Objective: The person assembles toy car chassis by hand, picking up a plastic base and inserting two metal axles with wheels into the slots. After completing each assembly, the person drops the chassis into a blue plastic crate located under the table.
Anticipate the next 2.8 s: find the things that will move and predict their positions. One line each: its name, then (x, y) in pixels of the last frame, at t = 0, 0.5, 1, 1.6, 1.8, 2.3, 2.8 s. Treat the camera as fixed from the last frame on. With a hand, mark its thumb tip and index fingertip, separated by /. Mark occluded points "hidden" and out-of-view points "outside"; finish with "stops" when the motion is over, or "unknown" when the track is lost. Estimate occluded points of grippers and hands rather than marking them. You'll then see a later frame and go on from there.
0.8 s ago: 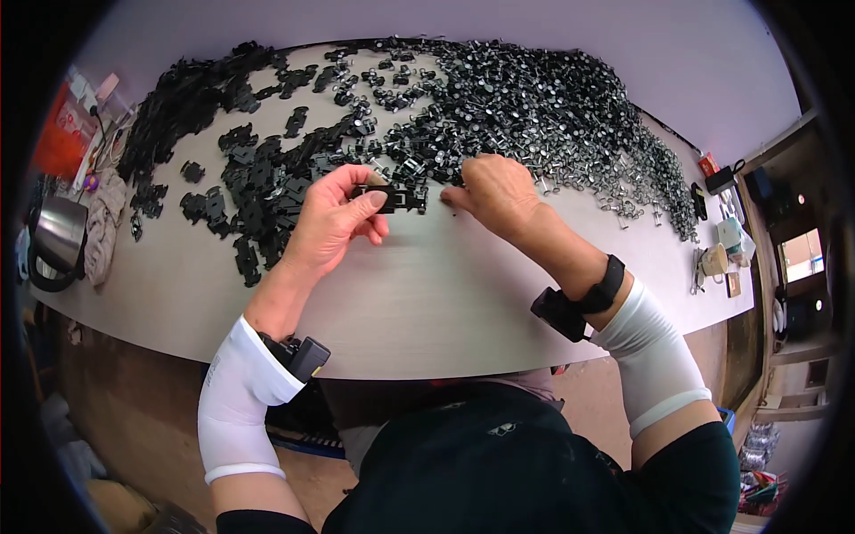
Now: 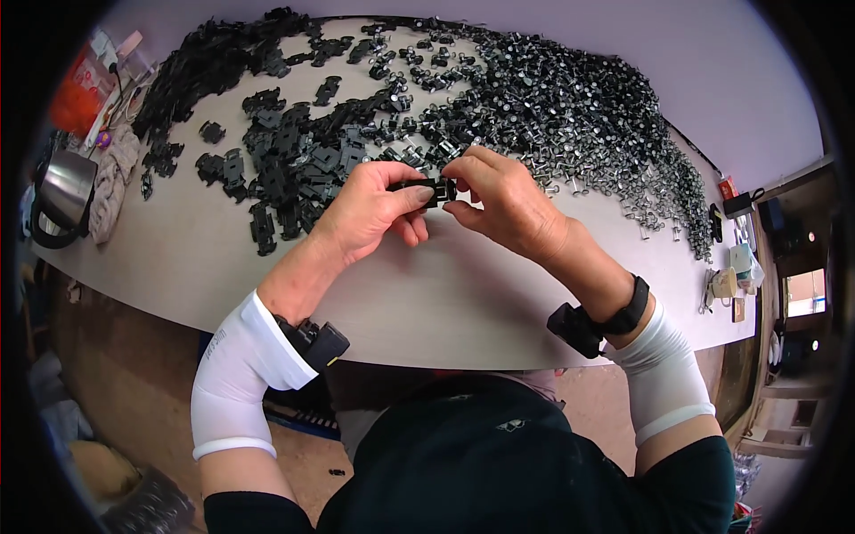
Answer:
black plastic toy car chassis: (425, 191) (430, 180) (364, 312) hidden hidden hidden hidden
black plastic toy car chassis: hidden hidden (321, 224) (318, 248) (362, 268) (356, 220) (337, 224)
left hand: (431, 190)/(437, 189) (424, 172)/(435, 174) (347, 135)/(345, 139) (293, 199)/(294, 197) (292, 209)/(294, 208) (347, 219)/(349, 214) (341, 210)/(343, 207)
right hand: (458, 207)/(455, 175) (454, 200)/(455, 168) (398, 320)/(387, 299) (351, 262)/(350, 245) (391, 278)/(390, 255) (354, 254)/(368, 217) (397, 209)/(416, 193)

